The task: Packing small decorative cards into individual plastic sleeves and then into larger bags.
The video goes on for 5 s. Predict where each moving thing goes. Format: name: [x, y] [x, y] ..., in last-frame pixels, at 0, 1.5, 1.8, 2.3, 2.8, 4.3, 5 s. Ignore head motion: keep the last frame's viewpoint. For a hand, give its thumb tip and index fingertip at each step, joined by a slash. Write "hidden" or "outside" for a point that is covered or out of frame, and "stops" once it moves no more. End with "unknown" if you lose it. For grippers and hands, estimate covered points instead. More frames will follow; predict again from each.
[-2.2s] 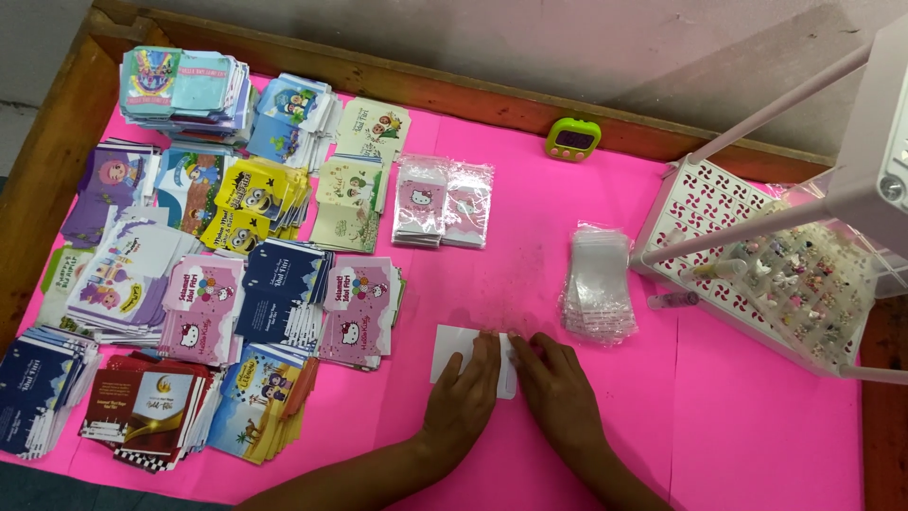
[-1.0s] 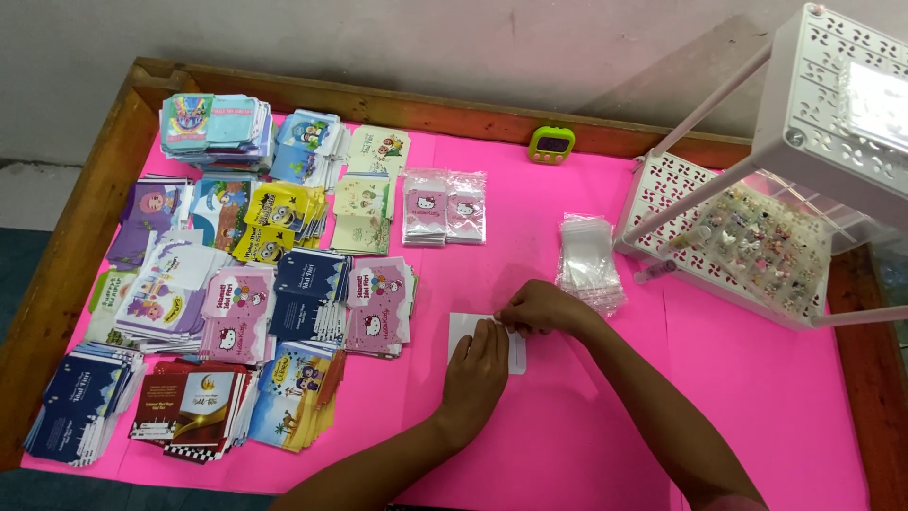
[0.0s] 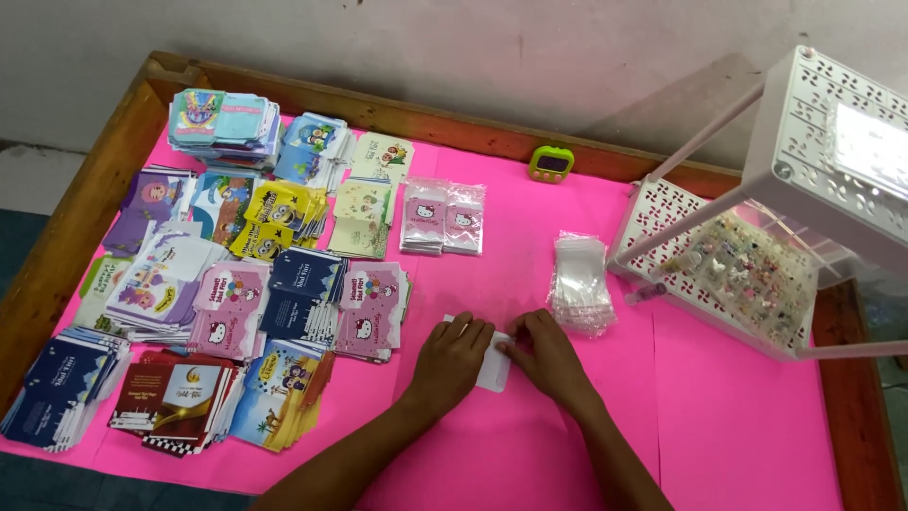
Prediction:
pink Hello Kitty card envelope with white back: [477, 353] [490, 390] [502, 380] [492, 370] [486, 357] [522, 325] [523, 327]
left hand: [480, 340]/[491, 327] [493, 349]/[490, 347] [492, 360]/[485, 360] [489, 339]/[491, 339] [482, 320]/[481, 321] [506, 347]/[493, 294] [499, 337]/[488, 297]
right hand: [501, 348]/[511, 334] [499, 339]/[500, 346] [516, 332]/[515, 338] [511, 335]/[511, 311] [525, 335]/[518, 332] [532, 329]/[547, 316] [535, 328]/[561, 313]

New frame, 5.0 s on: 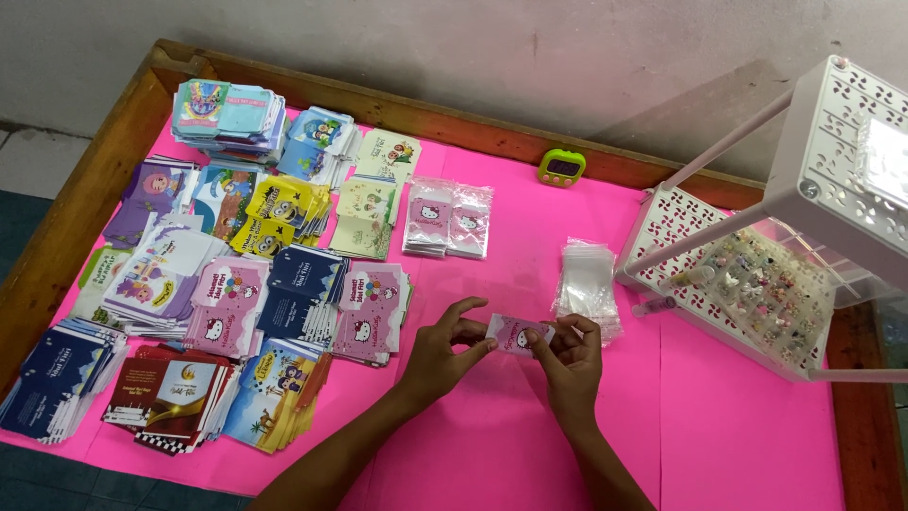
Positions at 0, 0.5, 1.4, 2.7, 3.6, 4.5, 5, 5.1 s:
left hand: [494, 346]/[485, 304] [496, 346]/[486, 304] [496, 346]/[486, 304] [496, 345]/[492, 308] [494, 345]/[508, 335] stops

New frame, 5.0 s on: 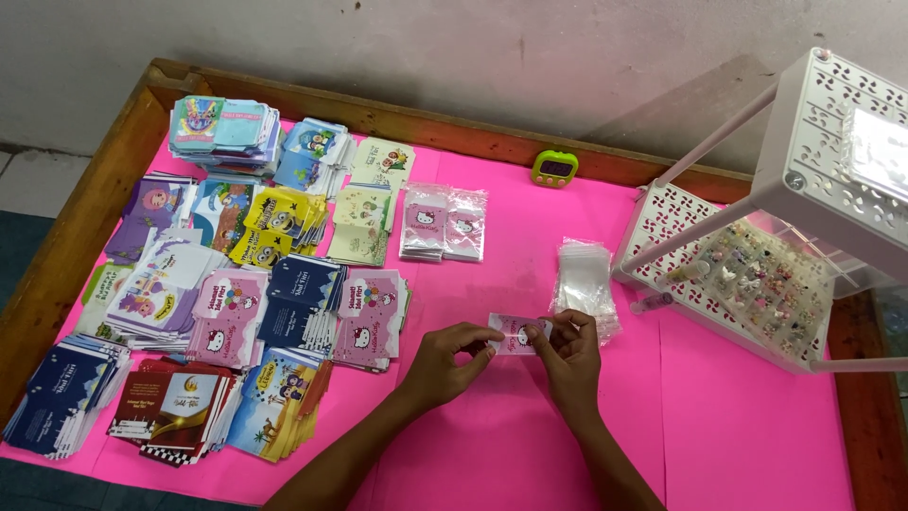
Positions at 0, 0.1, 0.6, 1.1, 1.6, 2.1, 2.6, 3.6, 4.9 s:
pink Hello Kitty card envelope with white back: [519, 335] [519, 335] [520, 335] [521, 336] [521, 336] [522, 335] [511, 314] [521, 323] [519, 322]
left hand: [490, 347]/[503, 335] [490, 347]/[502, 335] [490, 347]/[503, 334] [490, 349]/[505, 332] [493, 349]/[505, 333] [490, 350]/[504, 336] [482, 335]/[496, 316] [499, 346]/[506, 329] [496, 347]/[505, 327]
right hand: [533, 332]/[559, 321] [532, 331]/[557, 319] [534, 332]/[559, 324] [534, 329]/[560, 320] [534, 332]/[562, 322] [536, 329]/[563, 318] [529, 331]/[554, 307] [506, 350]/[520, 326] [535, 338]/[520, 343]

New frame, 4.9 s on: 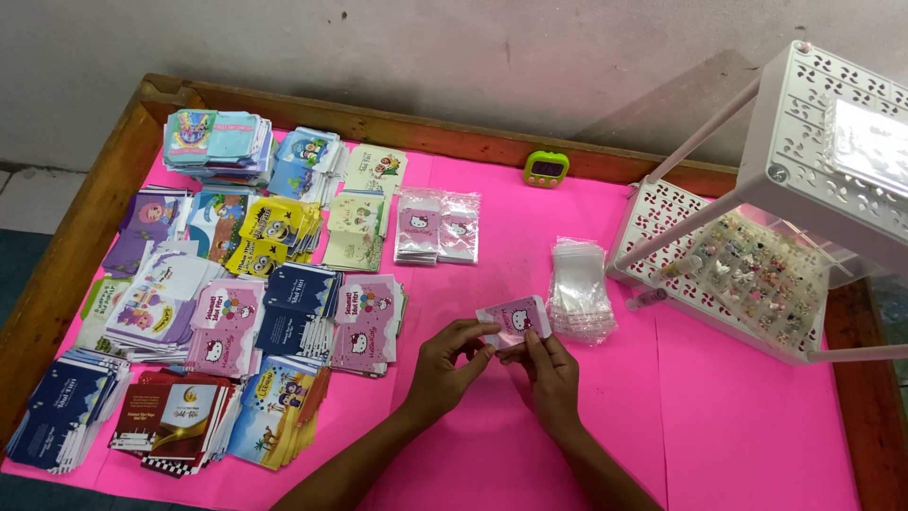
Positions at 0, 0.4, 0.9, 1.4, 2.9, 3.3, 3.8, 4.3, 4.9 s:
pink Hello Kitty card envelope with white back: [514, 322] [512, 323] [501, 347] [503, 353] [487, 384] [468, 354] [477, 346] [480, 375] [483, 380]
left hand: [491, 348]/[499, 327] [491, 349]/[496, 331] [481, 337]/[480, 325] [486, 342]/[485, 341] [489, 349]/[487, 353] [460, 322]/[462, 330] [460, 322]/[463, 328] [482, 345]/[480, 344] [485, 355]/[483, 354]
right hand: [530, 338]/[516, 343] [538, 334]/[511, 344] [520, 339]/[506, 345] [520, 336]/[513, 340] [497, 361]/[490, 364] [504, 359]/[495, 362] [493, 350]/[497, 353] [491, 355]/[483, 355] [494, 359]/[487, 359]

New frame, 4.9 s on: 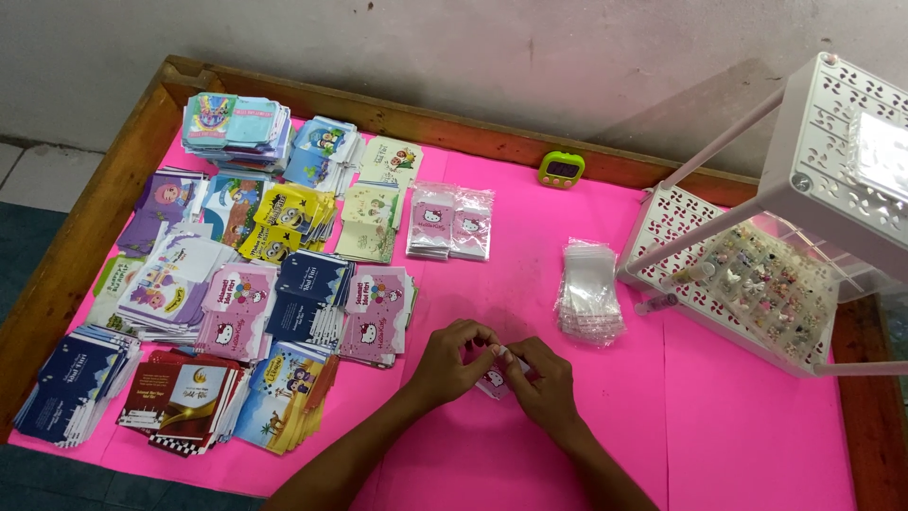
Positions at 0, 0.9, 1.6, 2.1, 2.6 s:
pink Hello Kitty card envelope with white back: [495, 375] [498, 387] [496, 375] [496, 375] [475, 333]
left hand: [498, 350]/[496, 349] [501, 352]/[506, 353] [496, 343]/[497, 344] [493, 343]/[493, 344] [462, 312]/[466, 313]
right hand: [506, 354]/[500, 355] [509, 354]/[506, 367] [509, 351]/[500, 354] [510, 353]/[502, 354] [538, 334]/[527, 331]

